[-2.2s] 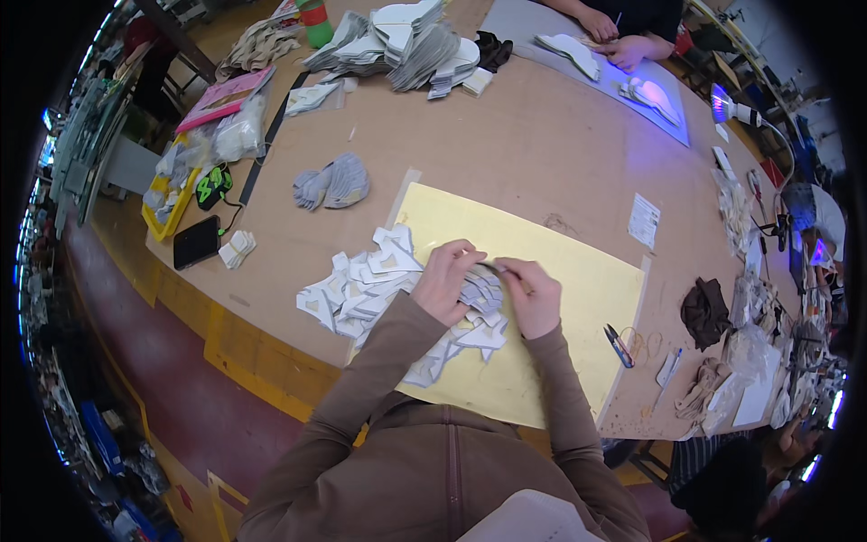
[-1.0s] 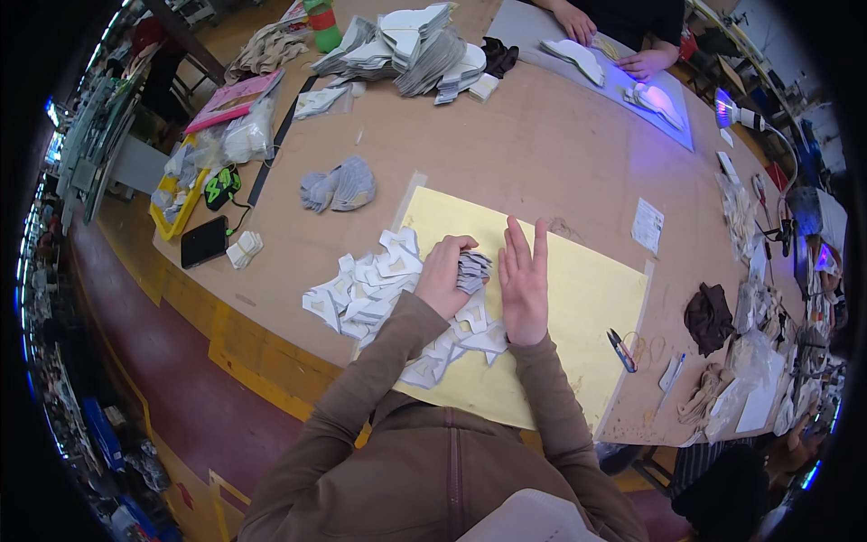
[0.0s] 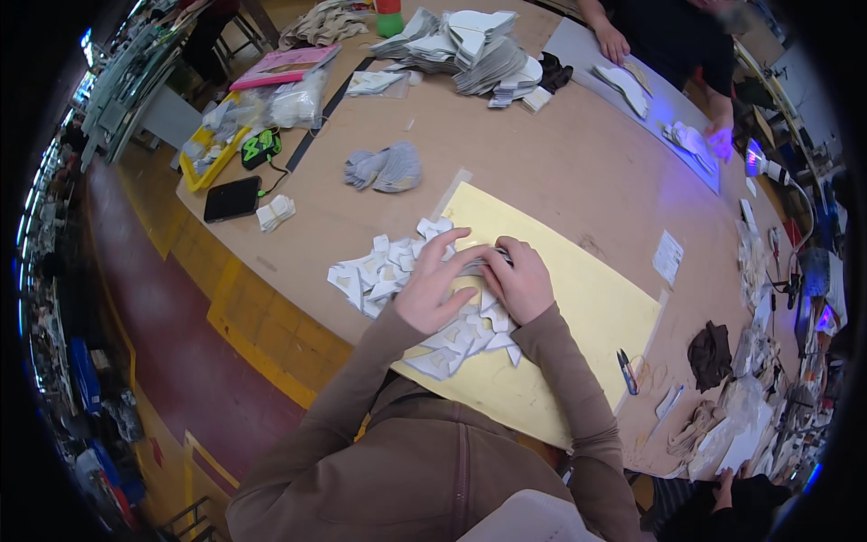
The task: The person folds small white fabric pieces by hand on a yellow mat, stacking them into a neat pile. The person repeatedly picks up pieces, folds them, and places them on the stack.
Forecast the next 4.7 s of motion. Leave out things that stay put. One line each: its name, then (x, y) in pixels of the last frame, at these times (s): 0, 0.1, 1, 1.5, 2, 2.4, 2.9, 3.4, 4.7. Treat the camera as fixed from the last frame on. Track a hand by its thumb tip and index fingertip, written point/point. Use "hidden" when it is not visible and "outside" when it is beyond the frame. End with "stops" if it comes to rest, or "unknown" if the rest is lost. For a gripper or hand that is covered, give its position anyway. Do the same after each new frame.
stack of white fabric pieces: (485, 260) (484, 259) (556, 243) stops
fanned stack of white fabric pieces: hidden hidden hidden hidden (554, 325) (544, 334) (553, 337) (463, 345) (489, 357)
left hand: (469, 292)/(480, 246) (442, 291)/(449, 253) (381, 284)/(387, 268) (441, 314)/(447, 300) (443, 335)/(446, 325) (415, 317)/(419, 311) (441, 362)/(443, 325) (438, 349)/(444, 331) (444, 351)/(456, 335)
right hand: (487, 270)/(489, 255) (486, 267)/(489, 253) (578, 238)/(578, 222) (515, 330)/(515, 312) (577, 321)/(583, 311) (558, 337)/(558, 325) (561, 340)/(565, 324) (479, 349)/(478, 336) (509, 357)/(507, 347)

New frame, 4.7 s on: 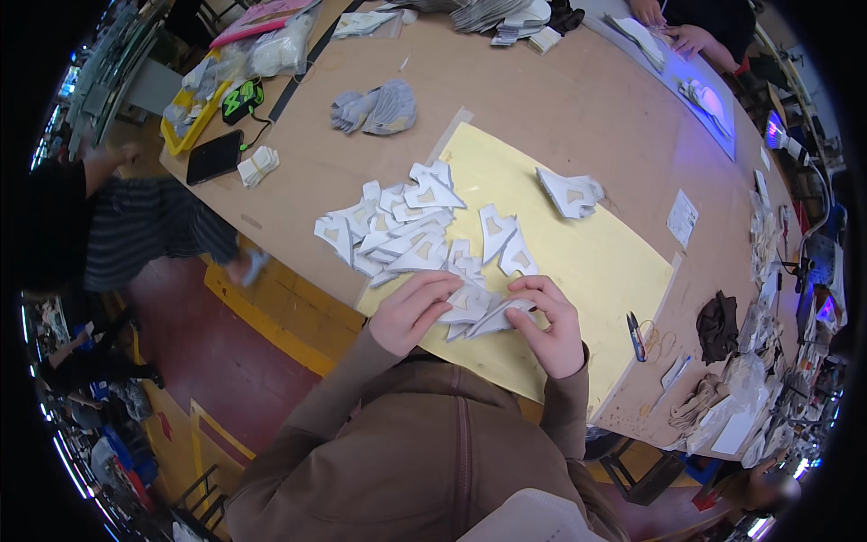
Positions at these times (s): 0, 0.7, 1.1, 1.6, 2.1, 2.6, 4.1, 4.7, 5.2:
fanned stack of white fabric pieces: (490, 314) (467, 314) (473, 313) (464, 323) (466, 289) (459, 314) (419, 261) (493, 283) (497, 287)
left hand: (442, 308)/(454, 290) (417, 308)/(420, 291) (454, 328)/(460, 312) (447, 322)/(466, 308) (463, 303)/(463, 282) (453, 319)/(460, 301) (415, 273)/(419, 249) (482, 302)/(496, 264) (492, 307)/(505, 260)
right hand: (512, 314)/(511, 303) (478, 316)/(476, 297) (482, 322)/(486, 295) (520, 267)/(530, 254) (515, 290)/(518, 275) (532, 257)/(535, 242) (534, 275)/(542, 260) (539, 276)/(533, 260) (525, 294)/(547, 248)

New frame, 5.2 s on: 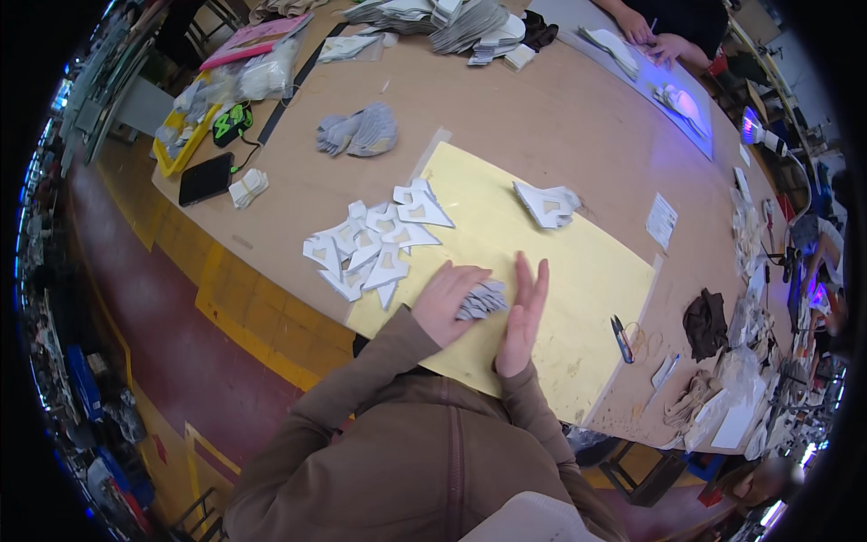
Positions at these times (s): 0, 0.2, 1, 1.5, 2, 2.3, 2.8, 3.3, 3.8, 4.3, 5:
stack of white fabric pieces: (547, 205) (547, 205) (547, 205) (481, 266) (478, 248) (475, 248) (475, 250) (485, 261) stops
fanned stack of white fabric pieces: (481, 299) (473, 294) (474, 306) (477, 310) (476, 307) (474, 309) (481, 305) (479, 320) (487, 325) (495, 330) (502, 234)
left hand: (478, 319)/(487, 273) (471, 312)/(478, 267) (469, 315)/(480, 273) (481, 311)/(483, 268) (484, 316)/(485, 244) (486, 313)/(478, 242) (470, 318)/(476, 269) (474, 330)/(479, 285) (472, 334)/(476, 299) (485, 333)/(503, 296) (501, 242)/(498, 195)
right hand: (507, 304)/(527, 259) (485, 304)/(526, 252) (564, 211)/(597, 180) (488, 276)/(486, 228) (483, 272)/(503, 222) (478, 276)/(498, 220) (469, 312)/(498, 246) (461, 350)/(481, 298) (436, 362)/(441, 321) (494, 326)/(493, 303) (540, 243)/(543, 230)

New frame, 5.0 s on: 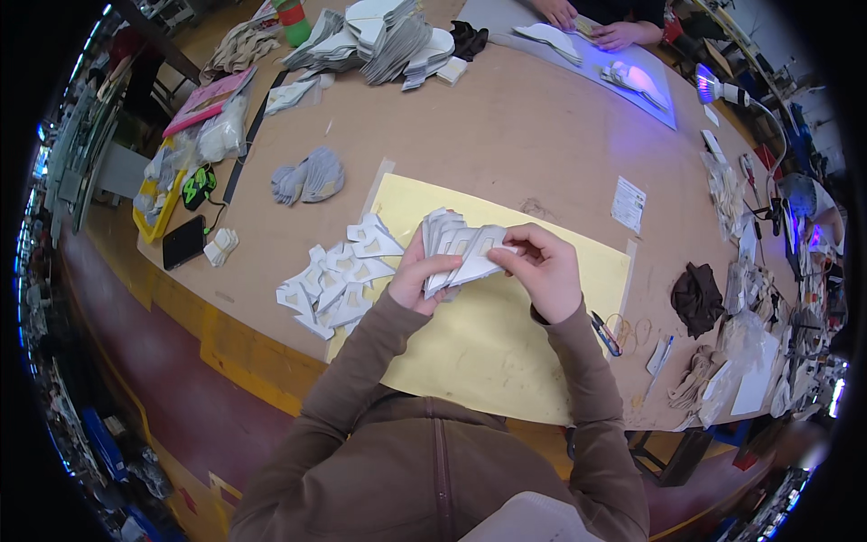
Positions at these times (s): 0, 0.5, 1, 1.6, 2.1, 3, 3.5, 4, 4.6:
fanned stack of white fabric pieces: (457, 253) (439, 237) (425, 234) (428, 241) (431, 245) (442, 249) (444, 245) (446, 247) (437, 247)
white fabric piece: hidden (484, 243) (484, 241) (498, 211) stops
white fabric piece: hidden hidden hidden (470, 247) (450, 253) (586, 232) stops
left hand: (455, 263)/(450, 215) (456, 249)/(437, 205) (448, 249)/(410, 203) (450, 258)/(423, 211) (432, 259)/(414, 214) (456, 262)/(433, 215) (455, 253)/(437, 213) (460, 259)/(436, 216) (447, 260)/(425, 220)
right hand: (495, 256)/(497, 242) (506, 247)/(505, 227) (511, 237)/(512, 223) (497, 242)/(492, 226) (487, 247)/(487, 232) (599, 225)/(601, 210) (543, 234)/(542, 225) (484, 264)/(495, 257) (526, 242)/(529, 234)

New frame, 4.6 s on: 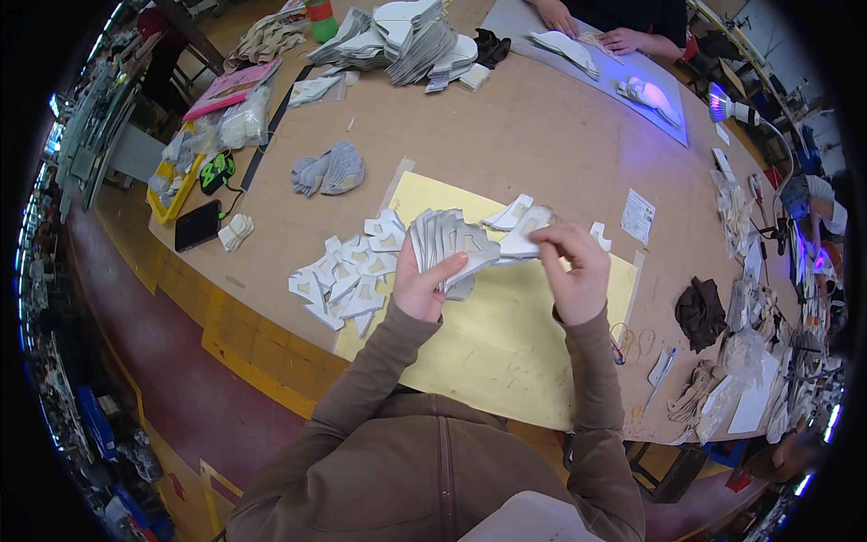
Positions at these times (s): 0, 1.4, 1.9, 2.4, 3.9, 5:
small bunch of white fabric pieces: (524, 236) (515, 212) stops
small bunch of white fabric pieces: hidden hidden (524, 230) (536, 232) (511, 252) (602, 237)
right hand: (538, 245)/(541, 236) (520, 237)/(522, 215) (545, 240)/(540, 226) (553, 238)/(562, 237) (524, 250)/(517, 243) (611, 236)/(619, 219)

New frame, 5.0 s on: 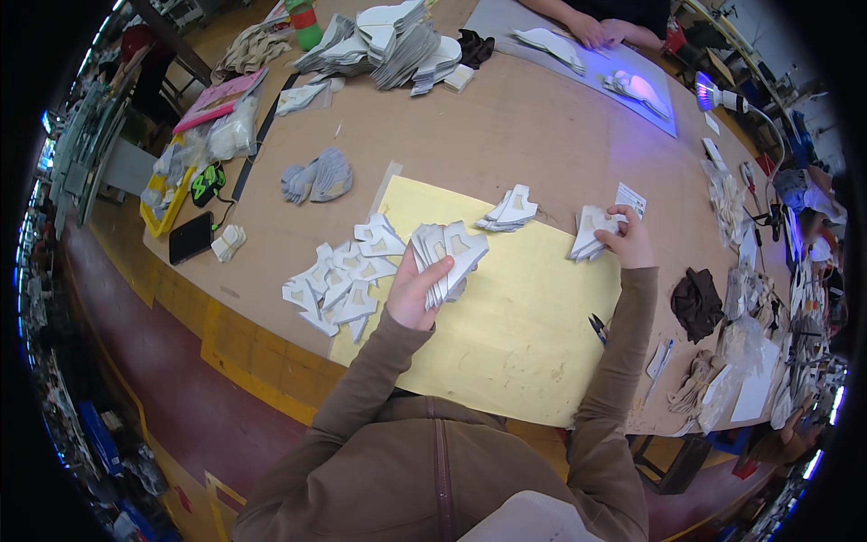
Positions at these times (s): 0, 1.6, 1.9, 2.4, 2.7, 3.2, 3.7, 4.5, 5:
small bunch of white fabric pieces: hidden (516, 242) (503, 214) (511, 205) stops
small bunch of white fabric pieces: hidden hidden hidden (475, 261) (511, 238) (505, 249) (476, 257) (514, 259) (539, 233)
left hand: (446, 261)/(440, 231) (450, 269)/(446, 239) (440, 261)/(429, 233) (447, 267)/(441, 234) (447, 267)/(440, 235) (445, 267)/(428, 239) (442, 265)/(441, 238) (455, 265)/(444, 242) (452, 268)/(456, 238)
right hand: (602, 230)/(608, 213) (537, 241)/(540, 241) (523, 228)/(514, 215) (495, 257)/(496, 246) (529, 235)/(531, 223) (520, 245)/(530, 243) (500, 258)/(497, 247) (535, 253)/(535, 221) (540, 239)/(550, 203)

